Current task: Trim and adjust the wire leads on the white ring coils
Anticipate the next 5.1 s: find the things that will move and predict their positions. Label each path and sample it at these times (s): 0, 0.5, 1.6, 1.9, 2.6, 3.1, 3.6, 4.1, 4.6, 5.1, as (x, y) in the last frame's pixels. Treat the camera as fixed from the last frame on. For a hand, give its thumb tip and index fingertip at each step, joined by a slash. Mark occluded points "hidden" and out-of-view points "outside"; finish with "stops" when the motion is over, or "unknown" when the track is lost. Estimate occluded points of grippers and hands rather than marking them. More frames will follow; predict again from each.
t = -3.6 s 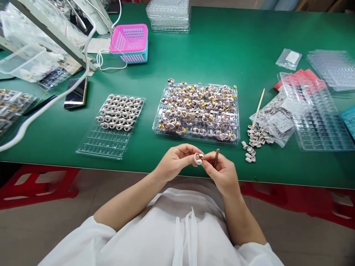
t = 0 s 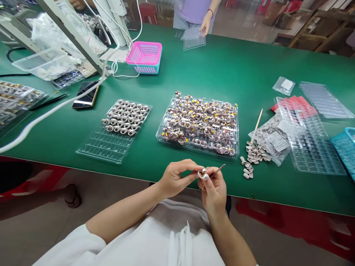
white ring coil: (204, 174) (203, 177) (199, 179) (197, 181) (198, 176) (193, 170) (194, 172) (195, 174) (197, 178) (201, 170)
metal tweezers: (217, 171) (218, 180) (215, 176) (214, 179) (214, 171) (243, 180) (228, 184) (225, 177) (232, 191) (269, 194)
left hand: (199, 176)/(205, 171) (200, 177)/(205, 173) (201, 179)/(202, 176) (201, 182)/(201, 177) (201, 177)/(200, 173) (198, 172)/(195, 172) (199, 171)/(197, 169) (199, 174)/(198, 172) (199, 178)/(198, 178) (202, 171)/(201, 172)
right hand: (205, 174)/(206, 175) (204, 179)/(204, 177) (201, 180)/(205, 181) (202, 181)/(201, 178) (201, 174)/(200, 175) (248, 180)/(227, 171) (221, 184)/(217, 176) (221, 176)/(216, 174) (218, 190)/(210, 188) (252, 187)/(243, 183)

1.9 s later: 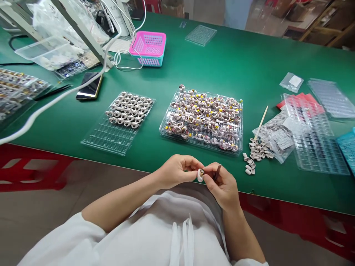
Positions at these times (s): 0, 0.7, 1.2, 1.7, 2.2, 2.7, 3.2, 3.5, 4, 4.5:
white ring coil: (200, 175) (201, 170) (197, 164) (198, 166) (199, 168) (200, 172) (204, 164) (207, 164) (203, 163) (210, 173)
metal tweezers: (217, 173) (217, 166) (247, 175) (231, 178) (228, 172) (236, 185) (272, 190) (259, 186) (241, 181) (225, 177)
small white plastic cap: hidden hidden hidden hidden hidden hidden hidden (249, 167) (251, 164) (213, 164)
left hand: (204, 176)/(204, 171) (204, 171)/(203, 167) (201, 166)/(198, 166) (203, 165)/(201, 163) (203, 168)/(201, 166) (202, 172)/(201, 172) (205, 166)/(204, 166) (209, 167)/(207, 168) (206, 165)/(204, 165) (215, 174)/(213, 173)
right hand: (205, 174)/(204, 172) (204, 168)/(203, 169) (252, 175)/(231, 166) (224, 178)/(221, 171) (225, 170)/(220, 169) (221, 183)/(214, 182) (255, 182)/(246, 178) (255, 164)/(251, 161) (248, 160)/(246, 160) (214, 171)/(214, 165)

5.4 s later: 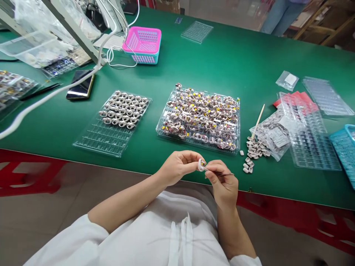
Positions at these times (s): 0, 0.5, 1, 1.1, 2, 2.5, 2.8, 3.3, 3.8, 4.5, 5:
white ring coil: (201, 165) (201, 165) (202, 167) (202, 167) (205, 169) (206, 169) (206, 172) (203, 178) (203, 186) (213, 182) (206, 180)
metal tweezers: (221, 174) (219, 172) (220, 173) (220, 173) (222, 171) (221, 170) (219, 173) (217, 179) (214, 186) (223, 172) (219, 173)
left hand: (206, 165)/(203, 163) (202, 165)/(203, 164) (200, 165)/(204, 163) (200, 165)/(204, 163) (202, 167)/(207, 164) (201, 168)/(209, 166) (204, 171)/(211, 166) (201, 176)/(207, 174) (207, 178)/(203, 170) (216, 193)/(220, 166) (208, 188)/(215, 167)
right hand: (208, 173)/(207, 171) (206, 170)/(206, 165) (205, 168)/(205, 164) (205, 168)/(205, 164) (207, 169)/(206, 164) (208, 169)/(205, 162) (208, 172)/(204, 164) (204, 176)/(201, 171) (205, 183)/(198, 173) (210, 182)/(203, 180) (203, 178)/(197, 183)

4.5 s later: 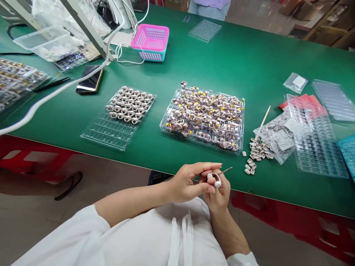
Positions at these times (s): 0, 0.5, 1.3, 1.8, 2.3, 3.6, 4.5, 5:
white ring coil: (214, 180) (208, 177) (191, 160) (101, 110) (106, 111) stops
metal tweezers: (225, 171) (220, 172) (196, 170) (212, 171) (209, 174) (203, 134) (217, 164) (210, 162)
white ring coil with wire leads: hidden hidden hidden hidden hidden (191, 133) (204, 159) (203, 157)
left hand: (216, 191)/(222, 165) (209, 185)/(216, 165) (185, 165)/(188, 162) (94, 113)/(98, 112) (98, 114)/(107, 114) (176, 135)/(181, 126) (196, 152)/(198, 153) (190, 153)/(197, 148)
right hand: (210, 180)/(204, 178) (204, 176)/(198, 181) (192, 168)/(189, 153) (204, 169)/(202, 159) (202, 170)/(198, 162) (194, 133)/(192, 133) (212, 160)/(210, 151) (204, 159)/(202, 153)

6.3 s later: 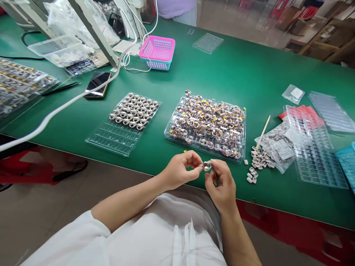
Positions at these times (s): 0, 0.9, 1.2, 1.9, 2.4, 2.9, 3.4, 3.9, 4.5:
metal tweezers: (215, 176) (217, 175) (218, 171) (223, 171) (221, 179) (220, 184) (222, 183) (223, 185) (220, 189)
white ring coil with wire leads: (207, 166) (205, 172) (206, 176) (208, 173) (208, 171) (208, 172) (209, 174) (209, 174) (205, 180)
left hand: (204, 170)/(201, 167) (204, 170)/(206, 166) (204, 172)/(206, 166) (207, 174)/(209, 169) (207, 173)/(208, 169) (208, 174)/(210, 168) (209, 174)/(212, 172) (208, 175)/(213, 171) (208, 184)/(205, 174)
right hand: (209, 175)/(210, 164) (209, 176)/(207, 174) (210, 174)/(207, 173) (213, 173)/(211, 171) (213, 175)/(211, 171) (210, 178)/(210, 175) (211, 178)/(209, 174) (210, 179)/(210, 176) (209, 184)/(206, 182)

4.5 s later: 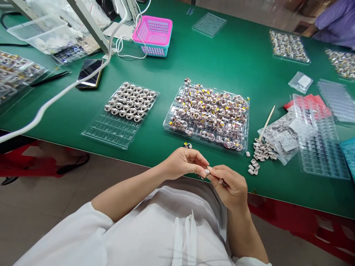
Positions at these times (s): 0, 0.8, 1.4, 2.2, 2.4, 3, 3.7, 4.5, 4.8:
metal tweezers: (222, 182) (224, 177) (225, 176) (222, 169) (221, 171) (224, 162) (224, 169) (222, 170) (220, 168)
white ring coil with wire leads: (206, 173) (208, 171) (212, 171) (211, 162) (209, 164) (207, 162) (209, 162) (208, 165) (207, 162)
left hand: (210, 177)/(206, 167) (205, 175)/(205, 170) (209, 172)/(210, 164) (214, 163)/(213, 160) (208, 165)/(212, 164) (208, 161)/(212, 159) (210, 162)/(213, 159) (218, 166)/(212, 165) (216, 164)/(210, 163)
right hand: (210, 177)/(207, 174) (214, 174)/(211, 169) (218, 172)/(213, 168) (213, 166)/(215, 165) (216, 167)/(212, 164) (211, 166)/(209, 164) (213, 167)/(211, 165) (213, 169)/(211, 166) (211, 167)/(208, 163)

